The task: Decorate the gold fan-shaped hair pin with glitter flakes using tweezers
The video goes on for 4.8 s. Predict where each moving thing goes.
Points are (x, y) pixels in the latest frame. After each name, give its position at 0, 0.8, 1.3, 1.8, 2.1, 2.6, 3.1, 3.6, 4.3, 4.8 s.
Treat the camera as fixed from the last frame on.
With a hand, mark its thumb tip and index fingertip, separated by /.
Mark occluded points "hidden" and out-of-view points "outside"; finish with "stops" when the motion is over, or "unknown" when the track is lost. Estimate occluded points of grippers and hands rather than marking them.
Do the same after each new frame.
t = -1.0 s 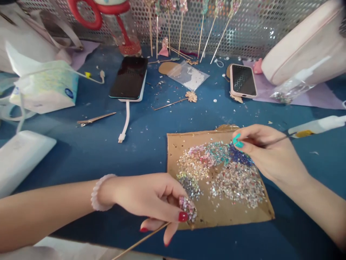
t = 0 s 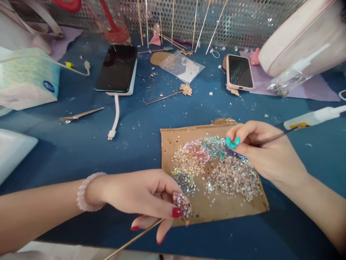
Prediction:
metal tweezers: (264, 141) (265, 142) (264, 142) (263, 143) (266, 142) (272, 144) (279, 151) (275, 153) (275, 156) (274, 161)
left hand: (184, 212)/(179, 228) (180, 212)/(178, 227) (182, 211)/(179, 229) (180, 213)/(182, 229) (180, 212)/(181, 230) (181, 212)/(179, 228) (180, 211)/(181, 228) (180, 210)/(177, 229) (180, 211)/(175, 225) (180, 211)/(172, 228)
right hand: (229, 145)/(237, 144) (230, 149)/(238, 145) (229, 150)/(239, 146) (228, 148)/(235, 145) (232, 145)/(235, 142) (241, 144)/(242, 148) (246, 149)/(248, 155) (242, 150)/(244, 160) (241, 154)/(242, 161) (244, 157)/(241, 164)

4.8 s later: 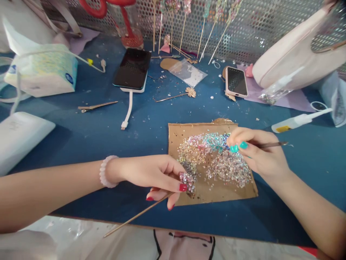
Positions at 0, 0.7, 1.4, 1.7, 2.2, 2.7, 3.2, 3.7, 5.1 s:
gold fan-shaped hair pin with glitter: (188, 183) (189, 183) (190, 181) (190, 179) (191, 180) (191, 180) (191, 180) (192, 175) (192, 173)
metal tweezers: (261, 146) (243, 159) (234, 158) (229, 149) (229, 148) (225, 146) (225, 145) (225, 147) (243, 167)
left hand: (186, 188)/(180, 200) (183, 190)/(184, 199) (182, 188)/(190, 198) (183, 190)/(188, 197) (182, 189)/(186, 197) (183, 188)/(184, 200) (183, 188)/(189, 196) (187, 180)/(189, 199) (185, 181)/(196, 194)
right hand: (239, 145)/(236, 150) (240, 163)/(214, 162) (218, 161)/(217, 162) (215, 152)/(215, 153) (215, 149)/(215, 153) (212, 147)/(211, 150) (211, 147)/(210, 149) (211, 148)/(211, 150) (220, 165)/(219, 168)

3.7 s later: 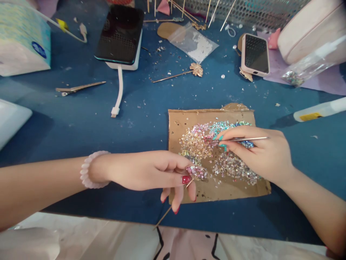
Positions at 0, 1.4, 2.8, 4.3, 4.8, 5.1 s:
gold fan-shaped hair pin with glitter: (196, 173) (197, 170) (197, 169) (197, 177) (196, 195) (193, 195)
metal tweezers: (239, 139) (269, 170) (244, 184) (253, 152) (262, 114) (271, 106)
left hand: (191, 178)/(193, 201) (189, 179)/(201, 195) (190, 180)/(206, 192) (191, 190)/(196, 201) (202, 207)/(191, 206) (200, 206)/(188, 205)
right hand: (221, 140)/(220, 143) (233, 164)/(234, 169) (241, 193)/(223, 189) (241, 150)/(243, 153) (257, 114)/(249, 111) (260, 105)/(258, 96)

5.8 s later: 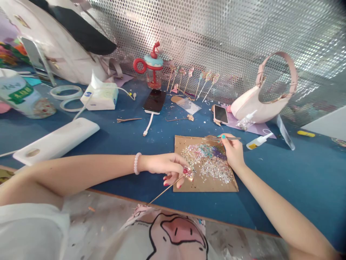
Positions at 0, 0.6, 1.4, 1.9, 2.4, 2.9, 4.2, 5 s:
metal tweezers: (226, 138) (226, 138) (226, 138) (225, 138) (225, 138) (225, 138) (208, 163) (212, 161)
left hand: (188, 175)/(189, 182) (188, 176)/(190, 182) (189, 176)/(189, 181) (184, 175)/(189, 180) (188, 173)/(189, 179) (191, 172)/(189, 179) (190, 181)/(187, 187) (191, 179)/(185, 188)
right hand: (221, 137)/(220, 135) (221, 137)/(219, 138) (221, 137)/(218, 138) (221, 137)/(218, 139) (221, 137)/(218, 138) (220, 137)/(218, 139) (202, 162)/(199, 165) (206, 161)/(202, 164)

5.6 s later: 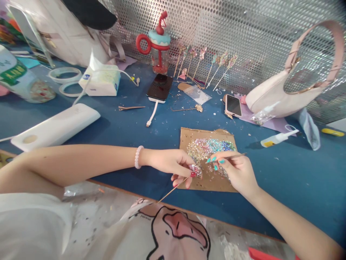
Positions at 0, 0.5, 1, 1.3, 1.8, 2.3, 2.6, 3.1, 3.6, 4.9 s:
metal tweezers: (225, 158) (218, 167) (222, 164) (225, 162) (226, 163) (232, 165) (230, 167) (227, 165) (227, 162) hidden
left hand: (196, 178)/(197, 186) (195, 179)/(189, 186) (195, 177)/(189, 185) (192, 176)/(202, 181) (192, 177)/(212, 168) (193, 176)/(210, 155) (194, 177)/(209, 171) stops
right hand: (217, 158)/(212, 161) (214, 166)/(210, 170) (216, 163)/(212, 167) (216, 163)/(211, 164) (218, 163)/(214, 163) (221, 163)/(217, 163) (220, 166)/(216, 173) (222, 166)/(217, 173) (223, 161)/(217, 166) (234, 113)/(236, 106)

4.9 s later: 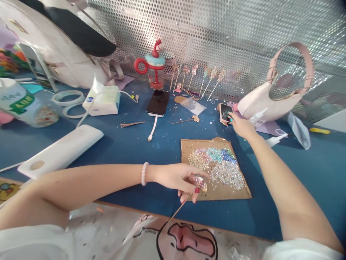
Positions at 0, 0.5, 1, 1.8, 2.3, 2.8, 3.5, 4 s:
metal tweezers: hidden (246, 136) (237, 120) (241, 136) (226, 171) (223, 174) (221, 177) (223, 179)
left hand: (197, 193)/(213, 180) (199, 194)/(211, 187) (199, 192)/(208, 191) (201, 193)/(204, 193) (199, 191)/(200, 191) stops
right hand: (228, 120)/(230, 114) (240, 137)/(236, 136) (230, 120)/(232, 116) (235, 133)/(229, 135) (218, 175)/(212, 175) (212, 175)/(208, 179) (213, 180)/(209, 181) (212, 183)/(210, 183)

